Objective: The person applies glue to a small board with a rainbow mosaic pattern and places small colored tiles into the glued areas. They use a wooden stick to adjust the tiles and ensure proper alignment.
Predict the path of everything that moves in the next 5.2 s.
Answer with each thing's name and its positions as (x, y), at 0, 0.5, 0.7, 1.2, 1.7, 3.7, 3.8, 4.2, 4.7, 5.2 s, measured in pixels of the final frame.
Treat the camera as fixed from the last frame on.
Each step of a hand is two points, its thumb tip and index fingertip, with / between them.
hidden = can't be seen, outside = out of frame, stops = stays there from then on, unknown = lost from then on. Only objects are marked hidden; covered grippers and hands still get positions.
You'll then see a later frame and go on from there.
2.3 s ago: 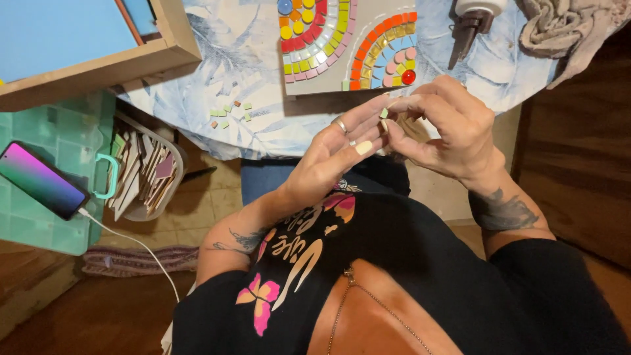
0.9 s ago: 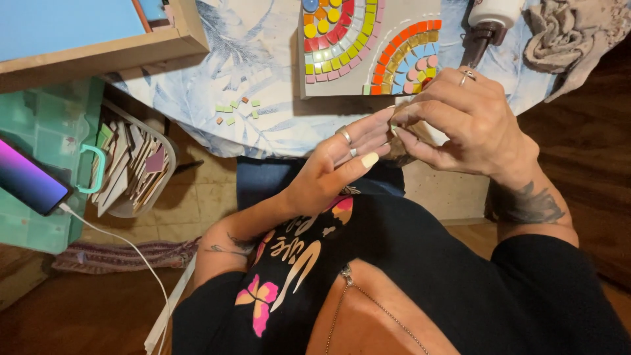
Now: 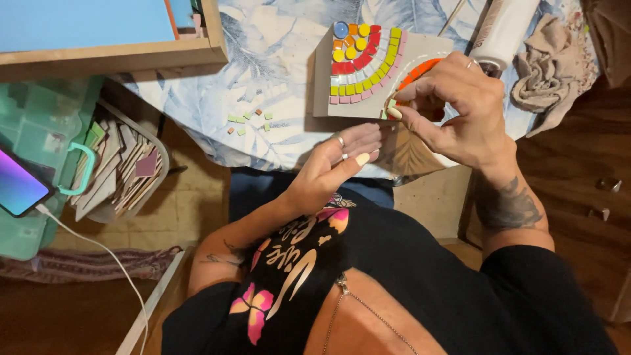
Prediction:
thin wooden stick: (453, 16) (453, 16) (453, 16) (453, 16) (453, 16) hidden hidden (599, 60) (541, 85) (553, 78)
left hand: (365, 157)/(377, 128) (364, 159)/(375, 129) (363, 158)/(377, 127) (367, 161)/(381, 125) (371, 162)/(383, 126) (383, 193)/(390, 165) (360, 176)/(372, 164) (379, 144)/(374, 128) (387, 155)/(375, 119) (386, 150)/(377, 111)
right hand: (391, 107)/(404, 103) (388, 109)/(399, 100) (410, 98)/(407, 94) (414, 97)/(405, 95) (416, 96)/(404, 94) unknown

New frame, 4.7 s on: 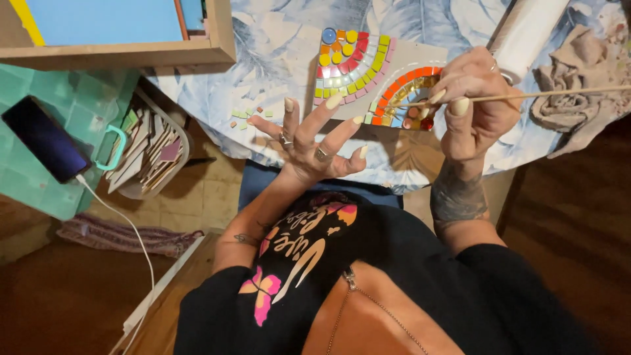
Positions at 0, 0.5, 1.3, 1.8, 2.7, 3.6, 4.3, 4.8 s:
thin wooden stick: (513, 97) (528, 91) (531, 90) (526, 88) (522, 93) stops
left hand: (363, 159)/(355, 122) (365, 154)/(360, 115) (371, 156)/(362, 109) (370, 153)/(362, 108) (370, 154)/(360, 111) stops
right hand: (458, 98)/(439, 100) (450, 96)/(427, 100) (449, 97)/(427, 99) (454, 94)/(431, 96) (449, 95)/(428, 97) stops

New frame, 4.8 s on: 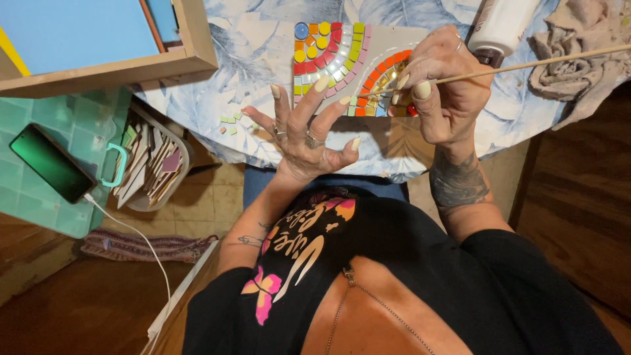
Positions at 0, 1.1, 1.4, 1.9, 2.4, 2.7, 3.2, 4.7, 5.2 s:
thin wooden stick: (498, 70) (495, 73) (495, 73) (495, 78) (484, 167) (427, 179) (423, 183) (426, 185) (365, 147)
small light green tile: hidden hidden hidden hidden hidden (243, 125) (251, 131) (379, 143) (378, 129)
left hand: (356, 146)/(341, 106) (355, 144)/(341, 107) (356, 147)/(341, 107) (356, 147)/(342, 106) (246, 148)/(220, 137) (230, 135)/(227, 127) (248, 136)/(242, 131) (362, 157)/(371, 142) (352, 160)/(355, 130)
right hand: (422, 81)/(401, 86) (421, 84)/(402, 87) (421, 84)/(403, 87) (420, 93)/(402, 92) (448, 167)/(427, 142) (367, 171)/(357, 169) (395, 190)/(371, 187) (381, 151)/(392, 140) (382, 144)/(393, 129)

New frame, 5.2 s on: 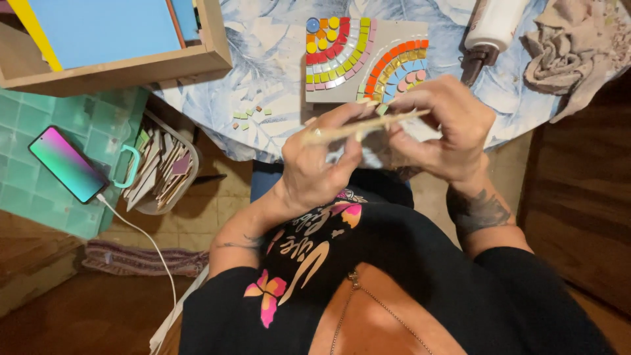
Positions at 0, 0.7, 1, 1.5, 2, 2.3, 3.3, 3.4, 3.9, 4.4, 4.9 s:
thin wooden stick: (370, 124) (311, 71) (307, 75) (311, 72) (519, 27) (490, 43) (475, 44) (475, 43) (474, 43) (473, 45) (471, 48)
small light green tile: (382, 108) (366, 75) (363, 75) stops
left hand: (358, 135)/(360, 106) (330, 139)/(330, 133) (330, 140)/(330, 131) (329, 138)/(330, 131) (343, 142)/(345, 139) (344, 135)/(337, 119) stops
right hand: (386, 120)/(395, 106) (365, 78)/(377, 62) (366, 73)/(371, 61) (372, 73)/(374, 64) (494, 25)/(465, 35) (462, 46)/(423, 59) (450, 47)/(420, 57) (450, 47)/(420, 57) (448, 44)/(416, 58) (449, 47)/(417, 60) (453, 51)/(419, 62)

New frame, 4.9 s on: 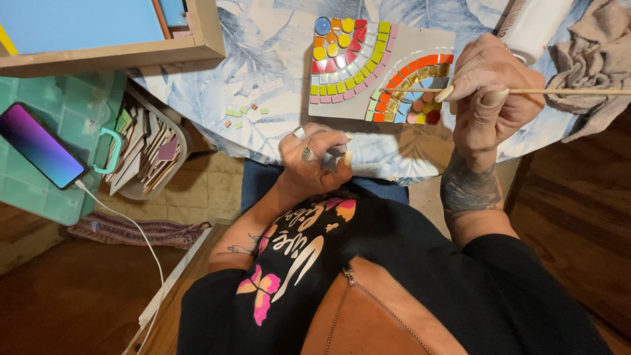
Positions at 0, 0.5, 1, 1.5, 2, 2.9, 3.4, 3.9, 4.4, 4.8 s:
thin wooden stick: (513, 91) (511, 94) (483, 113) (472, 146) (480, 137) (499, 118) (422, 138) (361, 155) (316, 81) (306, 94)
small light green tile: (263, 110) (263, 110) (263, 110) (260, 117) (292, 139) (413, 162) (424, 158) (419, 153) (397, 77) (386, 77)
left hand: (350, 155)/(343, 139) (349, 156)/(342, 138) (324, 180)/(319, 166) (251, 127)/(248, 120) (288, 147)/(273, 147) (402, 208)/(416, 150) (401, 195)/(430, 147) (400, 188)/(419, 143) (342, 153)/(353, 148) (343, 155)/(351, 146)
right hand: (492, 93)/(446, 90) (485, 95)/(442, 94) (524, 112)/(505, 121) (531, 154)/(495, 153) (449, 153)/(429, 147) (429, 171)/(425, 160) (437, 155)/(444, 143) (434, 150)/(439, 139) (412, 82)/(408, 60) (402, 80)/(385, 61)

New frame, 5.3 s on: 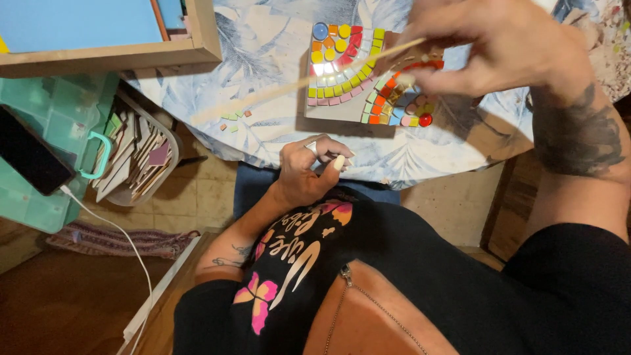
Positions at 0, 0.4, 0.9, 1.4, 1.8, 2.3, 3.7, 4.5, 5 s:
thin wooden stick: (308, 82) (542, 55) (535, 80) (519, 77) (520, 77) (518, 77) (488, 121) (459, 137) (465, 150)
left hand: (341, 157)/(348, 154) (340, 192)/(335, 166) (351, 180)/(339, 135) (349, 170)/(335, 127) (347, 167)/(336, 125) (349, 162)/(338, 121) (190, 138)/(180, 124) (217, 147)/(209, 142) (230, 134)/(222, 135)
right hand: (412, 83)/(383, 55) (614, 60)/(564, 61) (502, 79)/(459, 79) (491, 77)/(453, 74) (493, 75)/(454, 75) (487, 75)/(451, 75) (525, 117)/(514, 128) (496, 125)/(476, 136) (523, 142)/(491, 146)

